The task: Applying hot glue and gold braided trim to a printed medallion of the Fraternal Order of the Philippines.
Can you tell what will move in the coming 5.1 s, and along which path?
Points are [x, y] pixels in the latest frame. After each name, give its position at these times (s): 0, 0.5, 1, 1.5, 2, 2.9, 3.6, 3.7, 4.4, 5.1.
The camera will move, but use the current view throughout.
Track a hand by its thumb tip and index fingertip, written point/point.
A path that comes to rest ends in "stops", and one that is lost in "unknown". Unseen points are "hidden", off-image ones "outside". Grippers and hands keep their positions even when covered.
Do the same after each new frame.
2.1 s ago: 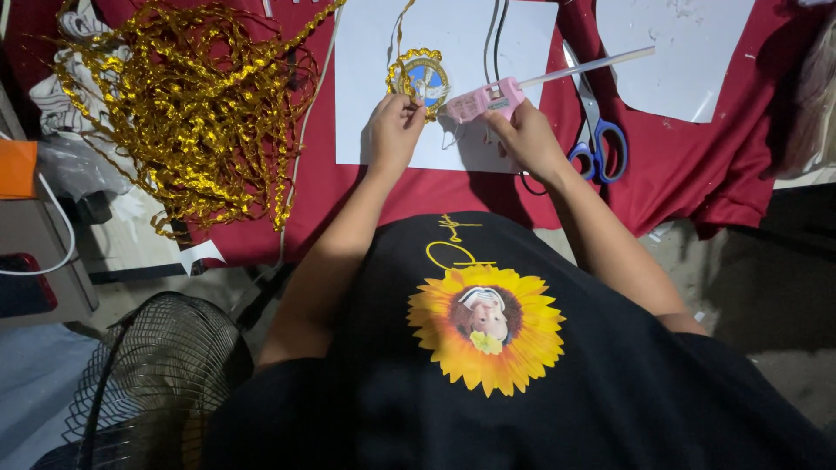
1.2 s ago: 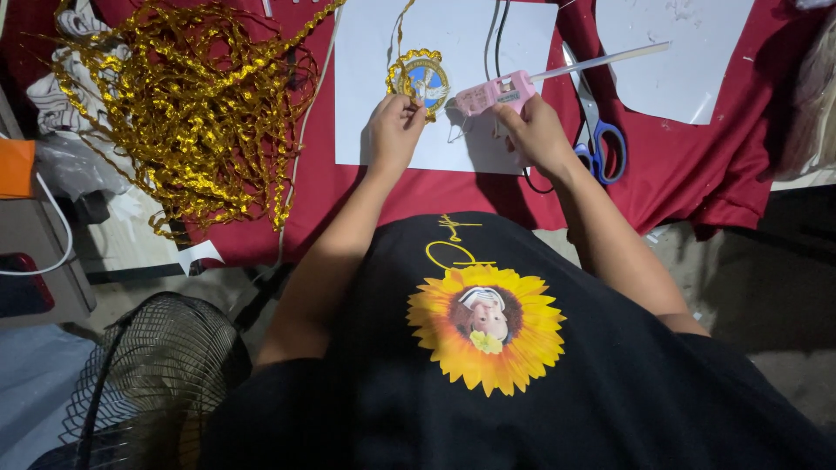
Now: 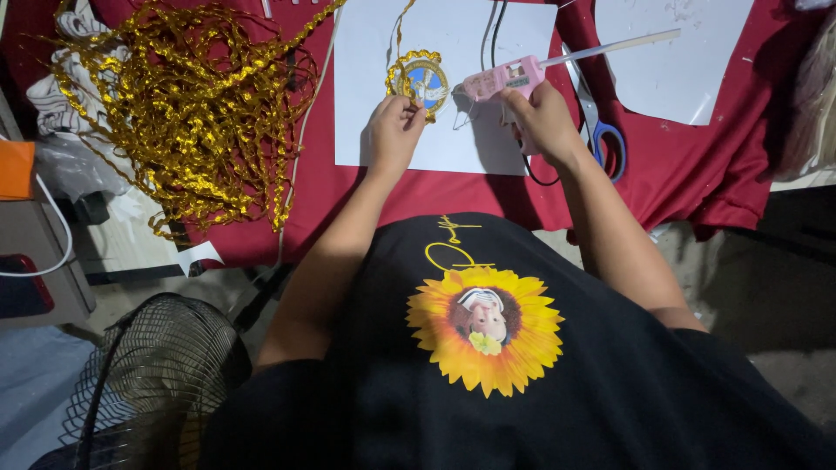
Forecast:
pink hot glue gun: [509, 80] [510, 73] [509, 67] [505, 62] [708, 56] [689, 79] stops
gold braided trim strand: [398, 47] [399, 47] [398, 48] [397, 47] [394, 46] [399, 49] [402, 50] [432, 56] [447, 63] [446, 61]
left hand: [423, 110]/[416, 106] [423, 110]/[416, 107] [423, 111]/[416, 108] [423, 111]/[416, 108] [423, 110]/[415, 108] [427, 114]/[417, 115] [426, 123]/[423, 113] [430, 122]/[425, 116] [430, 135]/[433, 125] [430, 137]/[436, 122]
right hand: [506, 92]/[511, 97] [506, 84]/[509, 88] [505, 78]/[509, 81] [502, 76]/[509, 77] [717, 70]/[688, 69] [479, 93]/[459, 65] [434, 112]/[441, 105] [455, 107]/[457, 105] [474, 99]/[465, 99] [470, 89]/[466, 89]

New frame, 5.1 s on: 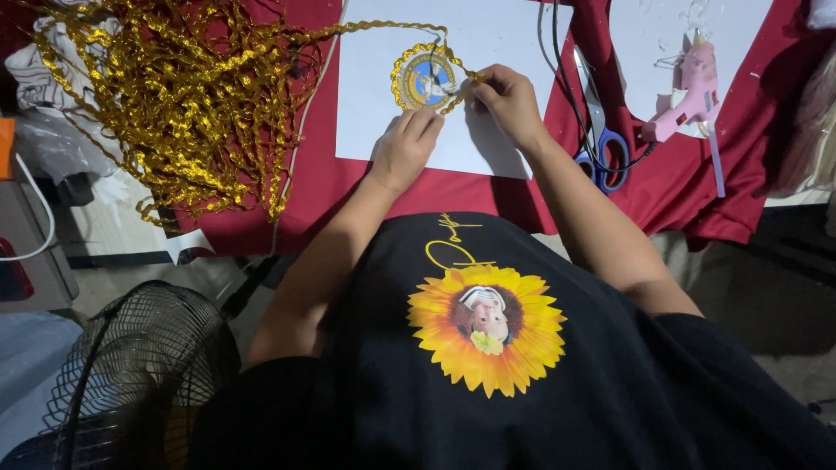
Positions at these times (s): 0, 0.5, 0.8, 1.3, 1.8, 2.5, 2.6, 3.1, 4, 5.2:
gold braided trim strand: [452, 56] [455, 52] [452, 48] [444, 50] [441, 43] [467, 38] [467, 40] [466, 36] [446, 36] [450, 19]
right hand: [475, 85]/[470, 85] [473, 80]/[470, 80] [471, 80]/[471, 82] [471, 77]/[469, 75] [467, 74]/[467, 71] [475, 69]/[478, 66] [468, 77]/[480, 73] [466, 78]/[477, 72] [472, 59]/[466, 57] [464, 60]/[475, 59]

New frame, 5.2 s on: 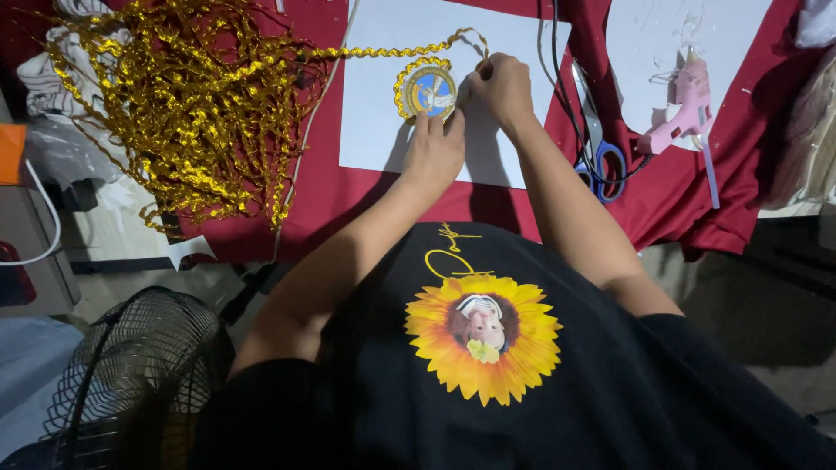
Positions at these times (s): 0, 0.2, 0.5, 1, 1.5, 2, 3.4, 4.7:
round blue and gold printed medallion: [427, 90] [427, 90] [428, 91] [428, 89] [427, 88] [431, 89] [455, 102] [459, 104]
gold braided trim strand: [460, 34] [461, 30] [465, 16] [445, 44] [433, 84] [419, 86] [372, 87] [379, 78]
left hand: [451, 143]/[452, 128] [450, 143]/[451, 127] [451, 144]/[452, 127] [453, 142]/[452, 122] [453, 141]/[454, 122] [452, 139]/[457, 120] [439, 80]/[438, 83] [450, 72]/[452, 69]
right hand: [472, 73]/[484, 73] [471, 75]/[484, 75] [484, 71]/[485, 73] [476, 70]/[471, 68] [475, 67]/[469, 74] [476, 96]/[476, 74] [488, 112]/[495, 84] [488, 109]/[478, 72]

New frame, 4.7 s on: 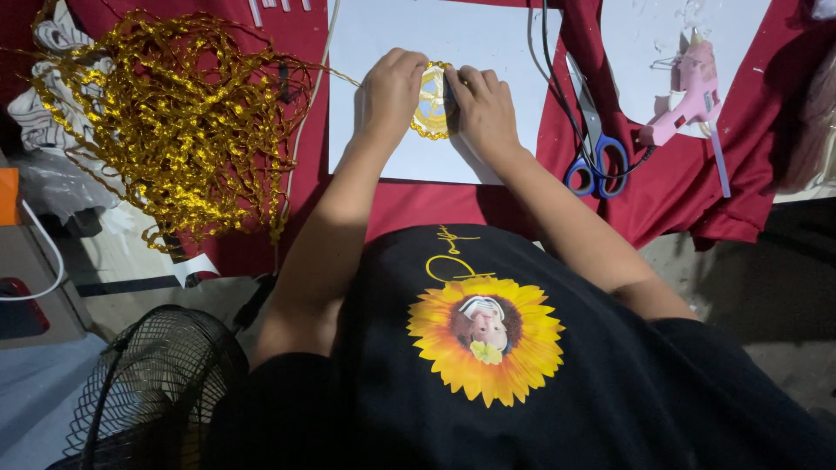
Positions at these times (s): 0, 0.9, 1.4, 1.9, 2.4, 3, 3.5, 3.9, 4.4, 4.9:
left hand: [420, 68]/[422, 64] [417, 62]/[419, 62] [418, 66]/[419, 64] [416, 65]/[413, 65] [410, 68]/[407, 72] [407, 55]/[408, 61] [401, 49]/[404, 51] [395, 76]/[396, 70] [398, 80]/[396, 75] [399, 96]/[405, 75]
right hand: [464, 102]/[451, 65] [462, 92]/[445, 63] [458, 86]/[439, 60] [456, 90]/[436, 63] [455, 87]/[434, 60] [454, 90]/[431, 64] [446, 92]/[434, 70] [453, 91]/[429, 66] [442, 97]/[430, 67] [490, 65]/[490, 61]

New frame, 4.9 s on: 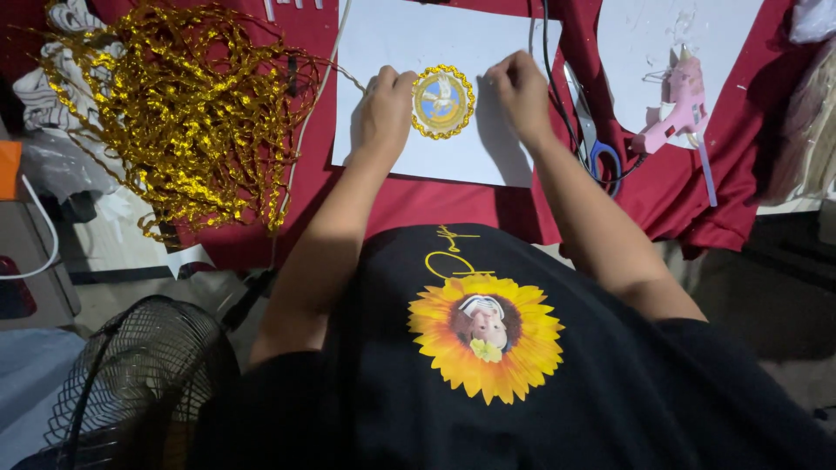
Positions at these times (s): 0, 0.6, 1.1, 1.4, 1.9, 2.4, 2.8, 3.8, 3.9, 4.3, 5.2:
pink hot glue gun: [684, 101] [684, 101] [684, 101] [684, 101] [684, 101] [684, 101] [684, 101] [684, 101] [684, 101] [684, 101] [670, 81]
round blue and gold printed medallion: [441, 102] [442, 103] [437, 108] [393, 101] [395, 99] [388, 101] [394, 100] [415, 110] stops
gold braided trim strand: [353, 81] [351, 85] [343, 115] [363, 146] [366, 148] [358, 141] [360, 130] [355, 51] [354, 54] [348, 81] [354, 95]
left hand: [404, 96]/[412, 76] [408, 101]/[416, 72] [419, 103]/[409, 96] [374, 101]/[376, 95] [375, 100]/[376, 94] [369, 95]/[369, 87] [374, 91]/[375, 82] [420, 93]/[436, 82] [421, 91]/[442, 77] [423, 111]/[430, 105] [425, 135]/[430, 126]
right hand: [493, 70]/[493, 67] [498, 93]/[491, 59] [484, 107]/[479, 72] [495, 105]/[498, 65] [466, 117]/[469, 82] [476, 122]/[475, 90] [474, 98]/[462, 82] [582, 133]/[578, 120] [602, 139]/[601, 130] [675, 140]/[661, 141] [643, 118]/[675, 107]

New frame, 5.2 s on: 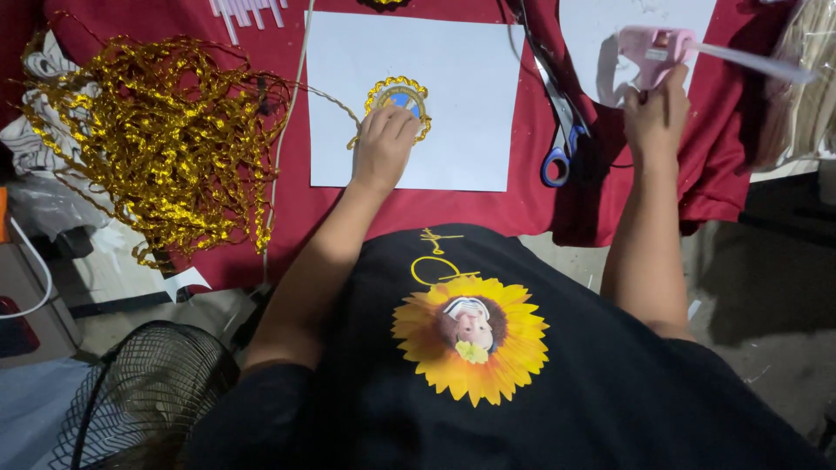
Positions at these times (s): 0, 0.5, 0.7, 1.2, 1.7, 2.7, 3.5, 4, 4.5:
pink hot glue gun: [653, 52] [562, 66] [491, 72] [469, 72] [470, 70] [471, 54] [472, 54] [480, 67] [682, 48]
right hand: [634, 94]/[665, 79] [574, 91]/[569, 84] [505, 86]/[507, 95] [481, 88]/[492, 97] [480, 85]/[495, 96] [481, 71]/[491, 77] [483, 70]/[491, 77] [495, 78]/[507, 92] [703, 54]/[670, 50]

